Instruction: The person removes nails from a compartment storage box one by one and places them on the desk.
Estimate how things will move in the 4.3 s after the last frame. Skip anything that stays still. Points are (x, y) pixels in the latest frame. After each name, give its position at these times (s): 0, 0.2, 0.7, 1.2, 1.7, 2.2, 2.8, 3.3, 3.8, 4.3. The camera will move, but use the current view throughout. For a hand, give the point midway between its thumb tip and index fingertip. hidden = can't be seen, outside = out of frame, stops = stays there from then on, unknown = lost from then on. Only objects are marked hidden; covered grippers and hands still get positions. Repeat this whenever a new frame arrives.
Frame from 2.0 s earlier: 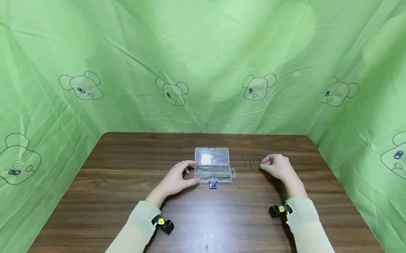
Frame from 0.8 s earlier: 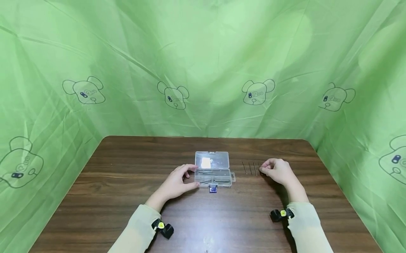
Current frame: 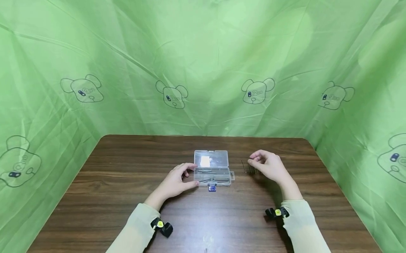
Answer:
right hand: (250, 161) (237, 160) (212, 165) (209, 170) (209, 173) (209, 174) (209, 173) (210, 174) (210, 170) (212, 164)

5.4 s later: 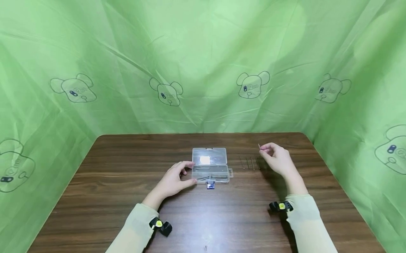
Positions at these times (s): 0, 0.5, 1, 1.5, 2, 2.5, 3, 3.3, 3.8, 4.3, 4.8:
thin metal nail: (260, 148) (261, 161) stops
right hand: (262, 151) (263, 161) (263, 164) (264, 162) (258, 157) (232, 157) (210, 163) (204, 169) (205, 171) stops

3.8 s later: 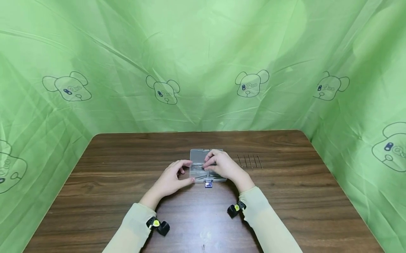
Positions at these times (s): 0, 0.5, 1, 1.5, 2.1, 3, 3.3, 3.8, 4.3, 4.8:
thin metal nail: hidden hidden hidden hidden (203, 169) (202, 158) (205, 155) (223, 150) (250, 149) (268, 156)
right hand: (203, 169) (203, 170) (203, 170) (203, 170) (204, 170) (204, 161) (207, 157) (225, 156) (250, 154) (269, 160)

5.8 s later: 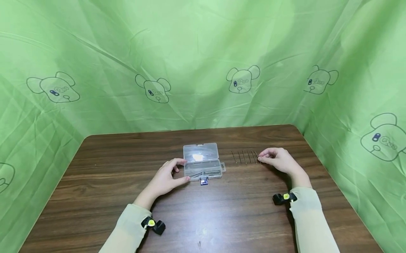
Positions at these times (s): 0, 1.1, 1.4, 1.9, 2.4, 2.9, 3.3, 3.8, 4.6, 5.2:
thin metal nail: hidden hidden hidden hidden hidden hidden hidden (203, 166) (202, 156) (209, 150)
right hand: (259, 159) (222, 159) (205, 159) (199, 167) (201, 168) (202, 169) (203, 169) (204, 168) (204, 157) (211, 153)

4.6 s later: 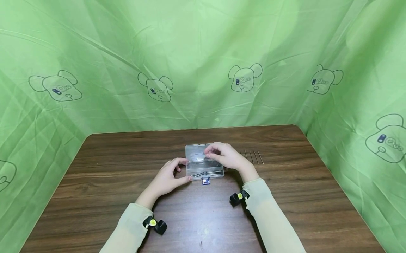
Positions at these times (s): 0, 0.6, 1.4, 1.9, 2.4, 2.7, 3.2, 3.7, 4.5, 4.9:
thin metal nail: (202, 154) (209, 149) (236, 152) (260, 147) (264, 152) (265, 155) stops
right hand: (204, 155) (211, 151) (238, 156) (261, 151) (267, 155) (267, 157) (267, 158) (268, 156) (257, 153) (246, 154)

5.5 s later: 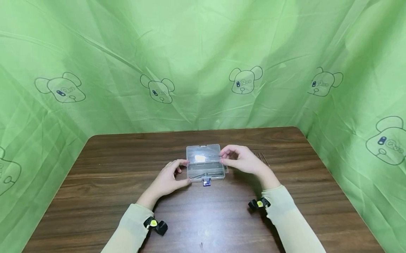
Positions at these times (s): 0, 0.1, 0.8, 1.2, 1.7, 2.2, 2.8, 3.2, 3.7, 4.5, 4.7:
thin metal nail: hidden hidden hidden hidden hidden hidden (193, 170) (192, 169) (197, 160) (233, 153) (250, 149)
right hand: (220, 160) (213, 161) (196, 167) (193, 173) (191, 176) (193, 177) (192, 174) (192, 170) (198, 163) (235, 155) (250, 149)

